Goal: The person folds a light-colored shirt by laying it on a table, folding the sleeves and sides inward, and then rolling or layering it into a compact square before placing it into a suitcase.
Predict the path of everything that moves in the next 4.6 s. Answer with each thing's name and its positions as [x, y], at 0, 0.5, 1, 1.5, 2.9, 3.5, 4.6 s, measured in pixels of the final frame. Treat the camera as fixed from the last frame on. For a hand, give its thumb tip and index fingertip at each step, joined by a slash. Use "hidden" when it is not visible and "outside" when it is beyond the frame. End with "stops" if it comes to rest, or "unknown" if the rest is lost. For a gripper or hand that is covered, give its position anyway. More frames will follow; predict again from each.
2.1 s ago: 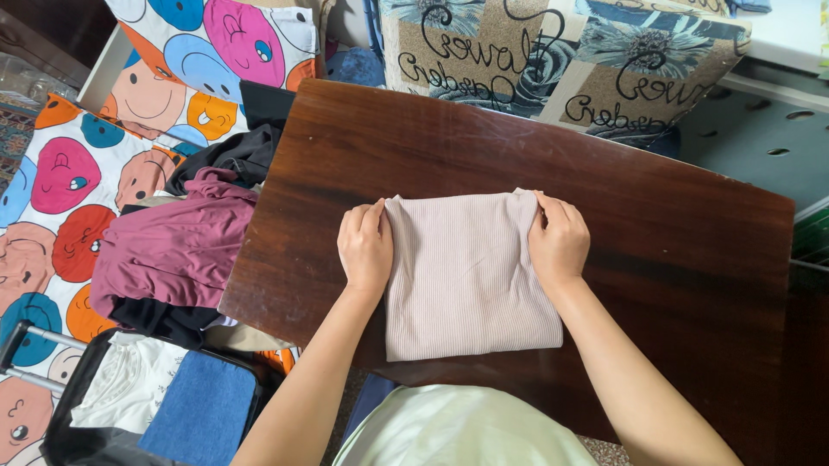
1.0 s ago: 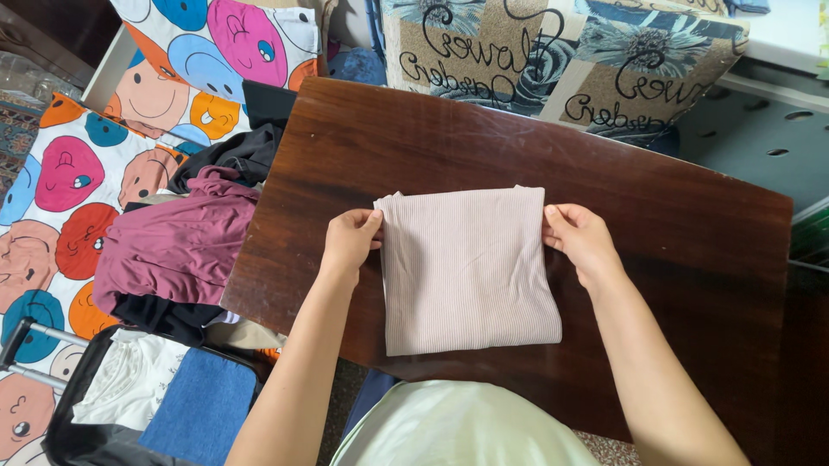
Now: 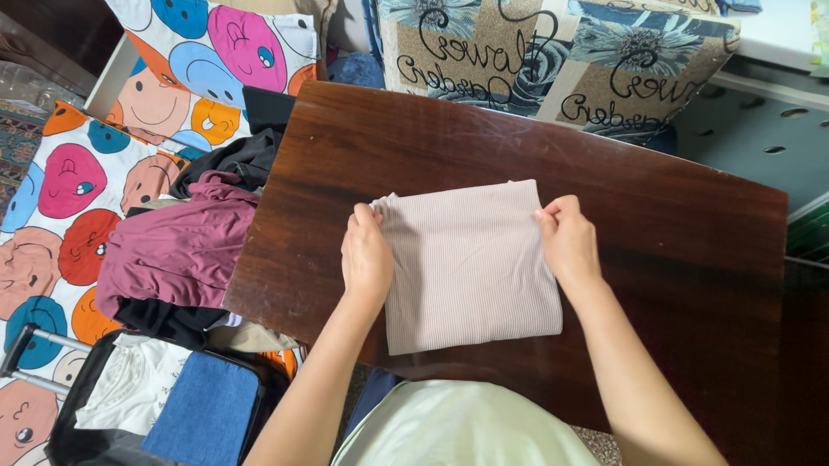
pale pink ribbed shirt: [468, 267] [465, 266] [464, 268] [463, 267] [470, 294] stops
left hand: [377, 214]/[370, 219] [378, 262]/[384, 268] [379, 279]/[375, 283] [378, 303]/[370, 300] [377, 231]/[377, 223] stops
right hand: [539, 211]/[552, 213] [543, 257]/[533, 262] [554, 262]/[539, 267] [542, 284]/[546, 274] [548, 229]/[546, 214] [539, 217]/[545, 211] [557, 218]/[556, 220]

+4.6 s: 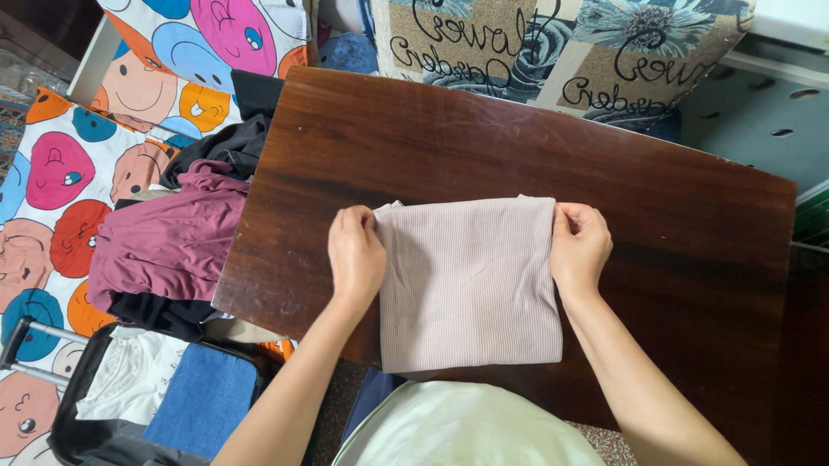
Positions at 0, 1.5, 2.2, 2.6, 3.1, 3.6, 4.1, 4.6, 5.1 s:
left hand: [369, 220]/[369, 218] [375, 218]/[378, 225] [375, 208]/[382, 215] [368, 208]/[361, 208] [364, 249]/[374, 255] [375, 251]/[370, 254] [374, 255]/[372, 260] [379, 244]/[373, 254] [376, 280]/[378, 285]
right hand: [559, 208]/[558, 210] [554, 216]/[548, 217] [550, 199]/[540, 210] [543, 202]/[539, 210] [550, 242]/[536, 247] [546, 243]/[544, 243] [548, 257]/[540, 263] [548, 239]/[544, 256] [553, 294]/[542, 298]

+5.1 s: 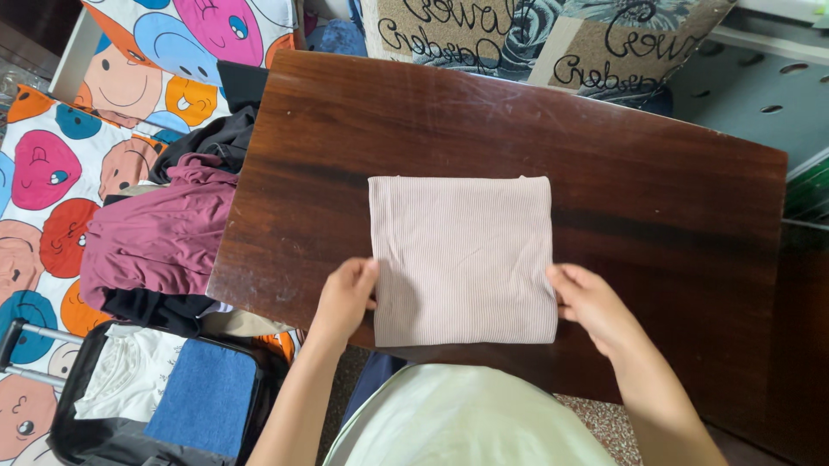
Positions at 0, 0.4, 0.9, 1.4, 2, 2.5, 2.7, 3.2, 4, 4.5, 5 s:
left hand: [375, 262]/[377, 268] [389, 278]/[373, 275] [371, 191]/[377, 179] [387, 200]/[388, 179] [379, 182]/[381, 174] [395, 180]/[385, 184] [394, 177]/[381, 178] [383, 172]/[364, 175] [440, 192]/[417, 159] [452, 218]/[433, 178] [449, 237]/[422, 197]
right hand: [551, 269]/[540, 275] [545, 290]/[556, 277] [553, 191]/[550, 175] [546, 186]/[551, 178] [560, 184]/[560, 181] [550, 190]/[550, 185] [543, 189]/[548, 186] [554, 178]/[569, 181] [495, 189]/[507, 161] [478, 225]/[491, 188] [501, 242]/[513, 203]

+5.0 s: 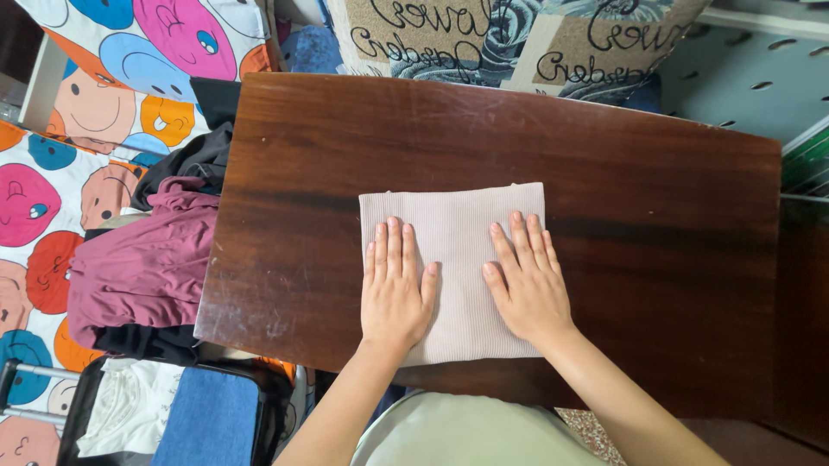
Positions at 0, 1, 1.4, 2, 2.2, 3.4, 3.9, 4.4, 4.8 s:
pale pink ribbed shirt: [456, 274] [456, 274] [456, 274] [456, 274] [459, 269] [457, 264] [486, 166] [509, 190] [449, 224]
left hand: [434, 266]/[403, 225] [459, 309]/[434, 271] [433, 315]/[410, 272] [375, 214]/[376, 182] [379, 195]/[371, 184] [383, 213]/[365, 187] [382, 123]/[379, 93] [422, 271]/[429, 250] [329, 207]/[334, 175]
right hand: [488, 266]/[497, 224] [468, 301]/[470, 262] [468, 306]/[485, 262] [552, 216]/[540, 190] [530, 195]/[530, 180] [514, 190]/[520, 177] [604, 104]/[614, 70] [594, 271]/[593, 263] [429, 355]/[416, 337]

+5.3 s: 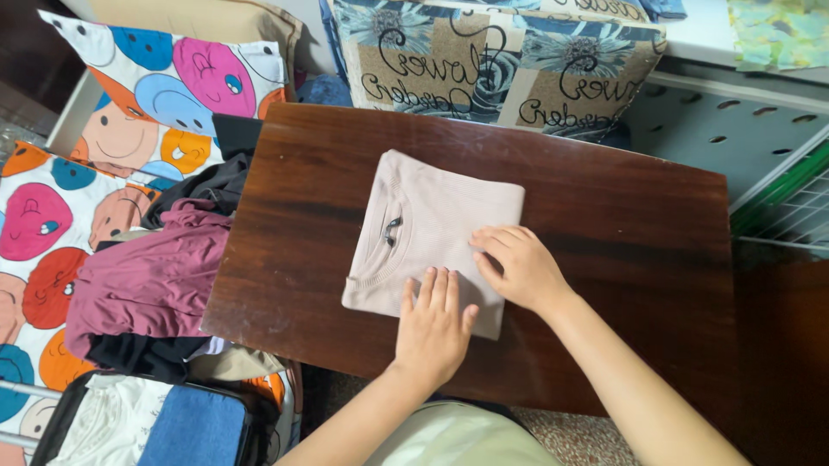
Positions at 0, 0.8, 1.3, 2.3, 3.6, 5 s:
pale pink ribbed shirt: [437, 247] [458, 300] [460, 300] [465, 308] [462, 306] [451, 291]
left hand: [472, 307]/[450, 272] [433, 305]/[406, 266] [521, 216]/[518, 205] [521, 232]/[517, 218] [517, 215]/[517, 210] [418, 250]/[381, 218]
right hand: [478, 257]/[474, 243] [488, 305]/[505, 261] [534, 253]/[533, 239] [528, 232]/[540, 213] [525, 229]/[538, 225] [487, 241]/[511, 211]

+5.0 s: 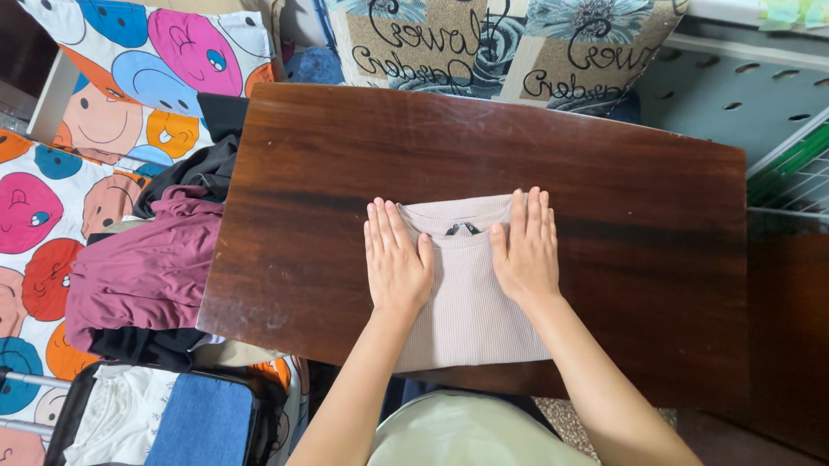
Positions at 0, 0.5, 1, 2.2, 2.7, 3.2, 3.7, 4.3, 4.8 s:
left hand: [424, 236]/[384, 203] [423, 224]/[388, 186] [387, 191]/[366, 164] [446, 316]/[439, 271] [545, 360]/[548, 314] [544, 360]/[550, 314] [545, 360]/[550, 314] [544, 360]/[550, 315] [544, 362]/[546, 320]
right hand: [496, 225]/[521, 192] [502, 219]/[527, 191] [527, 194]/[540, 174] [544, 288]/[552, 264] [550, 210]/[554, 201] [539, 206]/[547, 199] [532, 205]/[539, 188] [520, 197]/[524, 193] [505, 221]/[523, 194]

